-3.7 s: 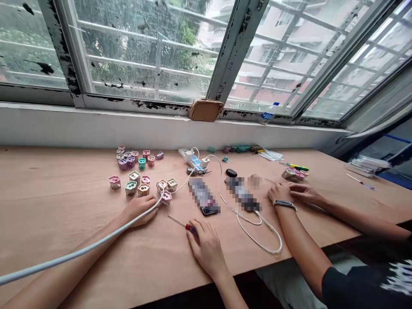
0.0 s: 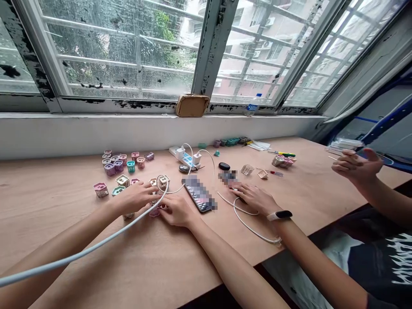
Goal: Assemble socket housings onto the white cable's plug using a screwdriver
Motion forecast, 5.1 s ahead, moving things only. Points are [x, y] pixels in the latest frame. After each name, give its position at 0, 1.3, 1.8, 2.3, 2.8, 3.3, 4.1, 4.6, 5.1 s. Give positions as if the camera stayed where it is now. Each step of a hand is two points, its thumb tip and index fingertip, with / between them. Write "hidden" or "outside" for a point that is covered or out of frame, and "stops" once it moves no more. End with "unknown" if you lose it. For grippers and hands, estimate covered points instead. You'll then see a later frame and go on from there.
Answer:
pink-topped socket housing: [154, 211] [154, 196] [159, 196] [155, 200] stops
left hand: [150, 199]/[164, 200] [152, 201]/[159, 197] [157, 197]/[160, 194] [153, 205]/[156, 200] [151, 204]/[158, 195] [152, 203]/[156, 193] [152, 202]/[155, 192] [153, 202]/[156, 191] [150, 206]/[153, 200]
right hand: [161, 208]/[157, 209] [167, 193]/[168, 175] [172, 193]/[169, 193] [162, 211]/[158, 209] [164, 207]/[160, 209] [167, 207]/[163, 209] [167, 205]/[165, 209] [158, 198]/[154, 198] [172, 193]/[167, 192]

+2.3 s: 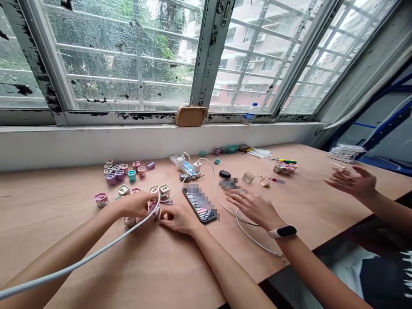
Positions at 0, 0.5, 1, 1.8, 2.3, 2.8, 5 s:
left hand: [152, 216]/[155, 209] [150, 214]/[157, 204] [150, 213]/[155, 203] [151, 212]/[154, 202] [151, 212]/[154, 201] [148, 216]/[152, 210] unknown
right hand: [161, 221]/[157, 220] [164, 218]/[159, 219] [166, 217]/[162, 219] [167, 215]/[164, 219] [157, 208]/[152, 208] [171, 203]/[166, 201] [176, 207]/[173, 210]

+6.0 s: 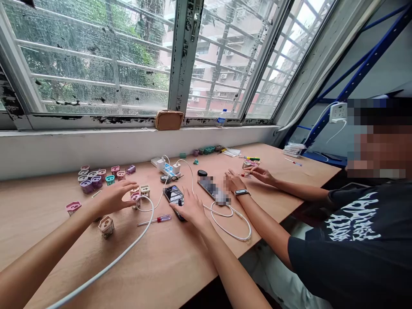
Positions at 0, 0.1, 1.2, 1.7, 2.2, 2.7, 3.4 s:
small screwdriver with red and purple handle: [157, 221] [157, 221] [157, 221] [155, 221] [152, 222] [135, 223] [133, 219]
beige wooden socket housing: [106, 227] [106, 227] [106, 227] [106, 227] [105, 225] [105, 235] [106, 237]
left hand: [136, 201]/[139, 187] [136, 204]/[140, 189] [138, 211]/[148, 199] [111, 211]/[116, 196] [105, 233]/[110, 216] [111, 241]/[113, 222] [106, 244]/[113, 224]
right hand: [173, 203]/[181, 188] [170, 205]/[179, 188] [170, 200]/[176, 186] [160, 222]/[159, 219] [164, 221]/[162, 226] [142, 224]/[143, 222] [115, 246]/[110, 227]

